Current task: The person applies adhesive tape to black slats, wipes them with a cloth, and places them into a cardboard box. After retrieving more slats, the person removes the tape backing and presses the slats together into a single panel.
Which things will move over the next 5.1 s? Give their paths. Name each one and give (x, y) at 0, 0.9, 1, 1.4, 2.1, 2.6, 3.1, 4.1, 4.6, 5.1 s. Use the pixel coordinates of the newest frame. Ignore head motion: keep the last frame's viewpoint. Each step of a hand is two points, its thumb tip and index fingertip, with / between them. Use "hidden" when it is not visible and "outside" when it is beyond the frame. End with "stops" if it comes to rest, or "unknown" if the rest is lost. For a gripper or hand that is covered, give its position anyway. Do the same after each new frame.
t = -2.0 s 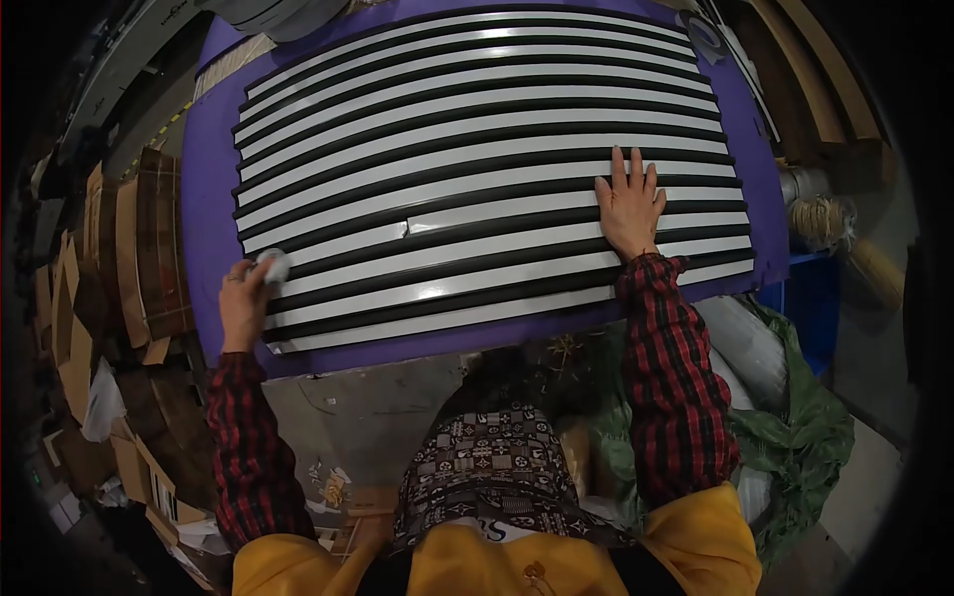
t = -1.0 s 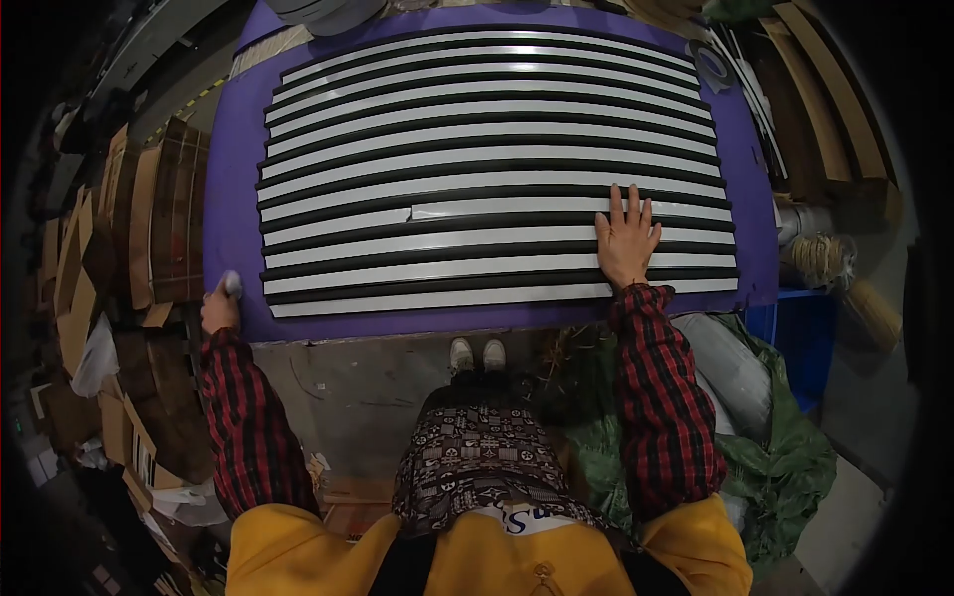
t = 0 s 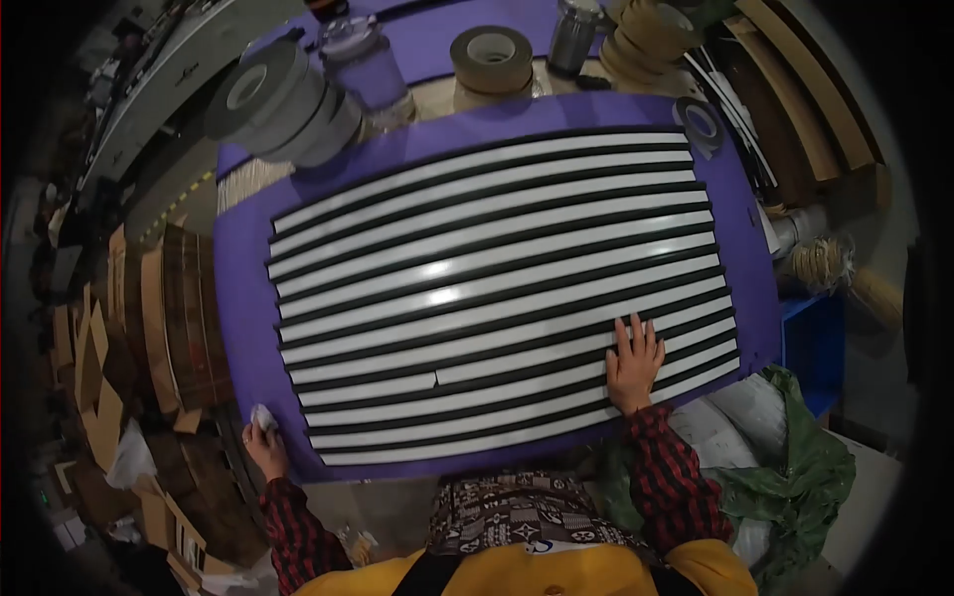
small white wiping cloth: (262, 419) (421, 95) (421, 95) (421, 95) (421, 95) (421, 95) (421, 95) (421, 95) (421, 95) hidden
bunch of black slats with white tape: (504, 291) (504, 291) (545, 282) (545, 302) (532, 295) (528, 316) (527, 312) (526, 331) (513, 344) (349, 560)
left hand: (267, 419)/(256, 402) (499, 154)/(484, 134) (499, 165)/(480, 152) (504, 222)/(501, 196) (484, 250)/(481, 225) (503, 390)/(497, 346) (485, 204)/(468, 216) (540, 313)/(513, 304) (530, 363)/(536, 330) outside/(299, 592)
right hand: (611, 352)/(619, 321) (624, 380)/(661, 367) (602, 413)/(627, 421) (560, 415)/(559, 421) (545, 384)/(552, 398) (547, 377)/(547, 397) (552, 373)/(552, 400) (530, 399)/(525, 385) (575, 396)/(543, 369) outside

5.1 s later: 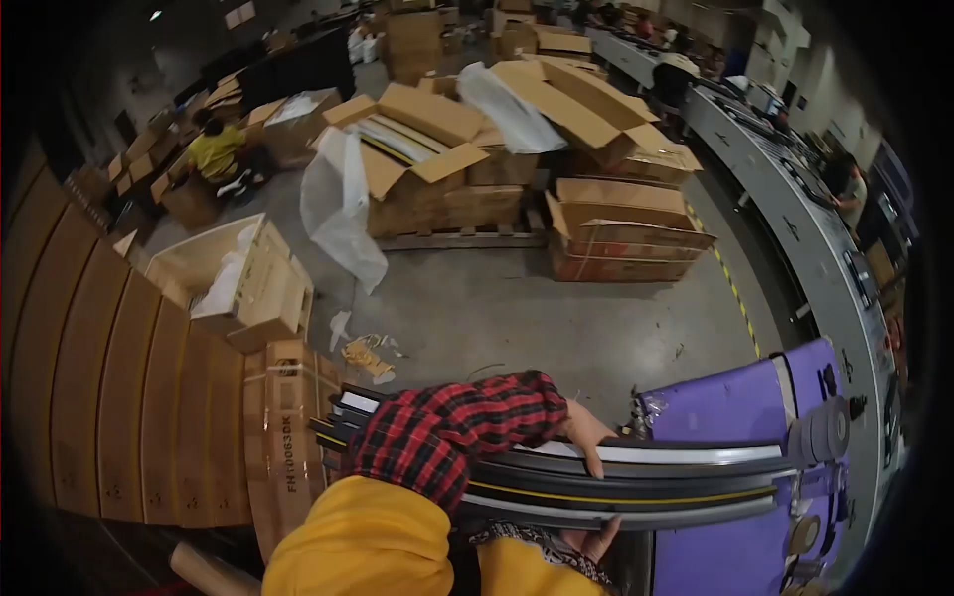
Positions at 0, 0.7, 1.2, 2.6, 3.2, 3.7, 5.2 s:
bunch of black slats with white tape: (559, 477) (330, 221) (261, 203) (240, 135) (306, 84) (358, 63) (443, 101)
left hand: (597, 481)/(627, 468) (305, 251)/(313, 256) (250, 203)/(255, 215) (225, 134)/(230, 141) (286, 88)/(294, 94) (340, 60)/(346, 68) (446, 95)/(450, 104)
right hand: (619, 517)/(601, 488) (325, 229)/(332, 247) (265, 187)/(261, 197) (235, 131)/(236, 137) (289, 82)/(289, 87) (342, 65)/(345, 69) (440, 98)/(441, 101)

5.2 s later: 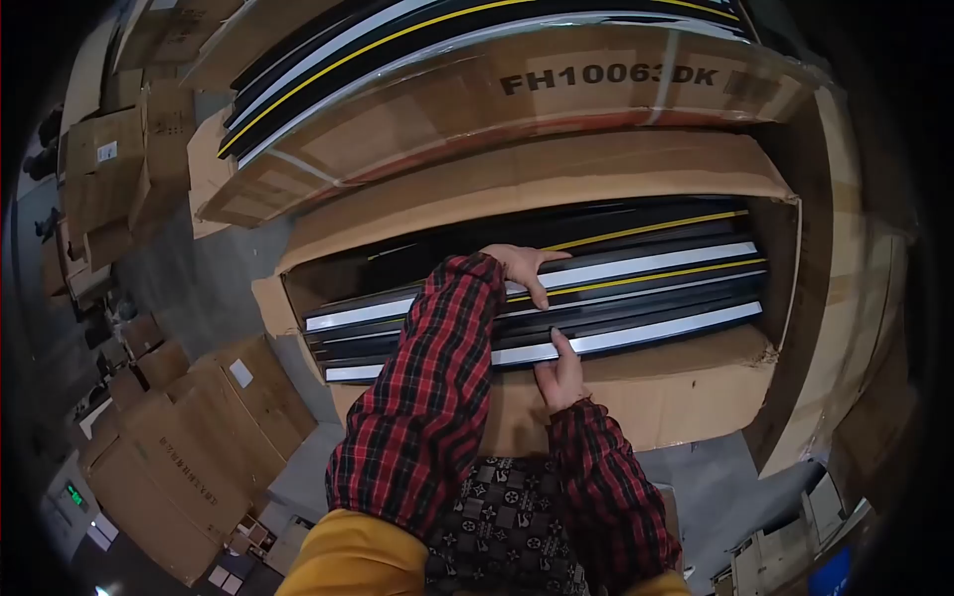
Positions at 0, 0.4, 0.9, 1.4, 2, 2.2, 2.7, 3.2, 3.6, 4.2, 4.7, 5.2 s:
bunch of black slats with white tape: (544, 310) (587, 293) (785, 368) stops
left hand: (540, 310)/(568, 265) (545, 285)/(563, 246) (531, 381)/(545, 347) unknown
right hand: (548, 333)/(550, 318) (553, 324)/(564, 325) (551, 489)/(559, 466) unknown

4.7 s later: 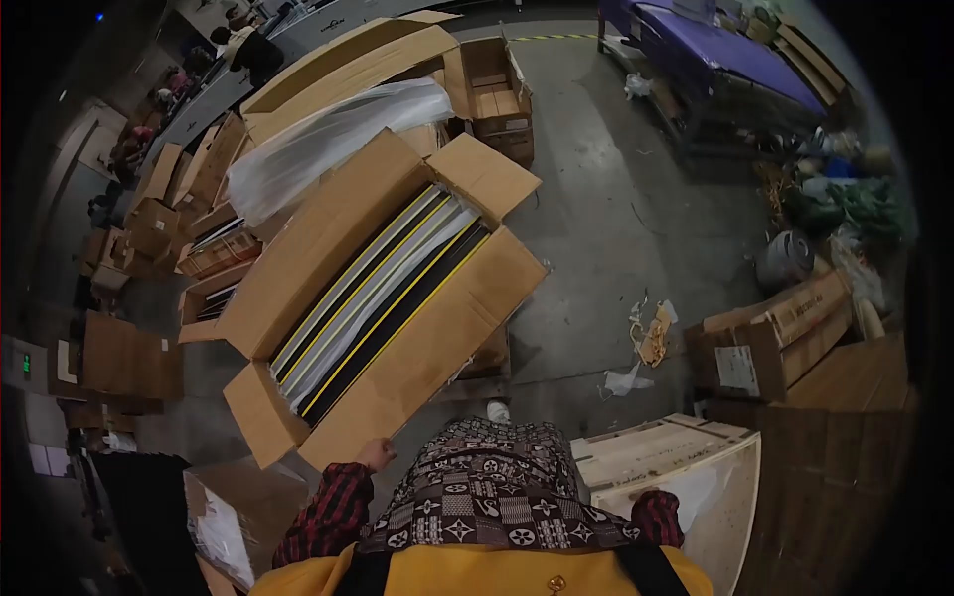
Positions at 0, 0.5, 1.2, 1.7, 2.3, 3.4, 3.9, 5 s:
translucent white wrapping sheet: (380, 291) (380, 291) (393, 301) (398, 305) (382, 314) (382, 314) (382, 314) (323, 230)
bunch of black slats with yellow edges: (380, 305) (380, 305) (380, 305) (380, 305) (379, 272) (373, 270) (381, 252) (313, 170)
left hand: (394, 456)/(389, 452) (445, 280)/(436, 275) (456, 234)/(455, 234) (446, 225)/(449, 227) (416, 204)/(421, 213) (411, 203)/(409, 206) (431, 165)/(426, 192) (334, 140)/(328, 143)
right hand: (633, 479)/(638, 474) (617, 317)/(617, 316) (430, 185)/(425, 186) (445, 212)/(450, 209) (419, 184)/(420, 183) (414, 180)/(416, 193) (354, 218)/(370, 248) (387, 106)/(390, 147)

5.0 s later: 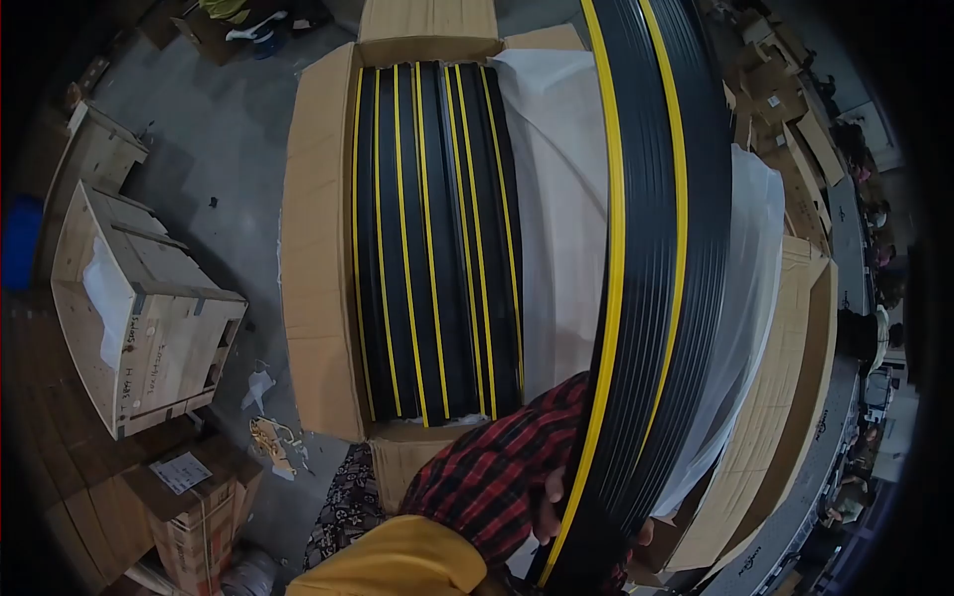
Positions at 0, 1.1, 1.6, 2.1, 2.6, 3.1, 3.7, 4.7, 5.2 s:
translucent white wrapping sheet: (563, 223) (523, 246) stops
bunch of black slats with yellow edges: (656, 283) (478, 280) (479, 278) (404, 284) (387, 289) (371, 286) (372, 286) (393, 275) (433, 287)
left hand: (681, 367)/(688, 353) (446, 366)/(426, 357) (476, 379)/(453, 365) (389, 372)/(418, 366) (367, 363)/(402, 351) (346, 358)/(383, 349) (341, 330)/(384, 345) (358, 342)/(431, 324) (413, 350)/(437, 343)
right hand: (607, 526)/(529, 461) (497, 302)/(450, 288) (511, 288)/(468, 282) (433, 300)/(436, 285) (461, 384)/(500, 359) (430, 392)/(461, 379) (445, 395)/(466, 385) (500, 392)/(538, 386) (474, 394)/(473, 380)

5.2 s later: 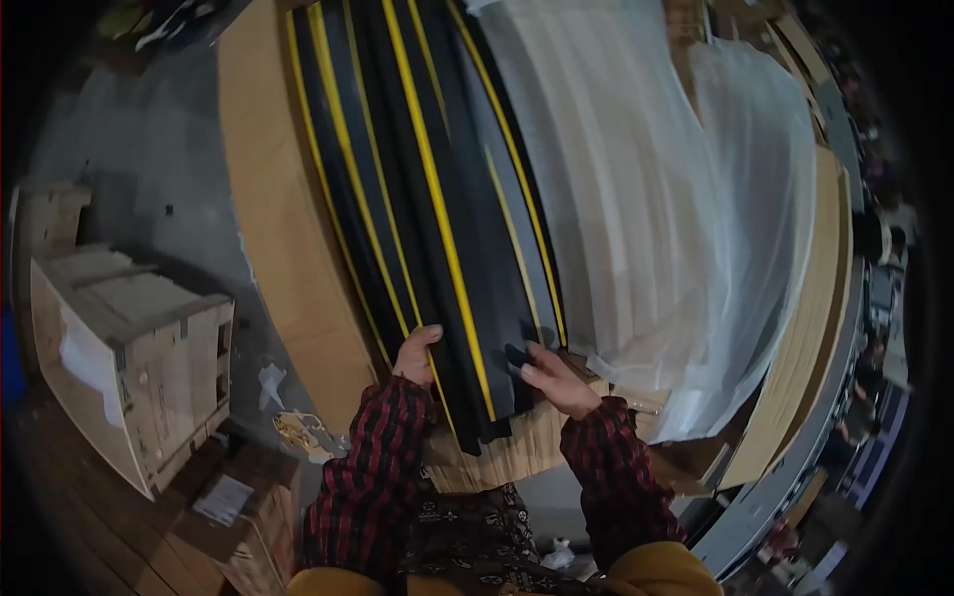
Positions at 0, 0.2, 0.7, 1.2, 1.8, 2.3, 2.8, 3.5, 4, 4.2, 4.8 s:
bunch of black slats with yellow edges: (440, 238) (459, 248) (461, 242) (495, 214) (488, 230) (467, 220) (469, 179) (459, 179) (424, 187) (393, 173) (416, 232)
left hand: (437, 327)/(461, 309) (465, 329)/(479, 318) (479, 332)/(450, 312) (437, 333)/(389, 317) (452, 322)/(436, 323) (412, 335)/(398, 322) (410, 324)/(373, 318) (413, 335)/(391, 324) (370, 275)/(393, 272) (331, 187)/(360, 186) (349, 261)/(384, 252)
right hand: (523, 365)/(512, 342) (558, 306)/(516, 308) (549, 269)/(473, 284) (559, 262)/(485, 279) (561, 255)/(482, 272) (540, 278)/(473, 293) (548, 267)/(489, 277) (533, 263)/(480, 269) (532, 284)/(486, 279) (529, 300)/(479, 295) (448, 421)/(496, 354)

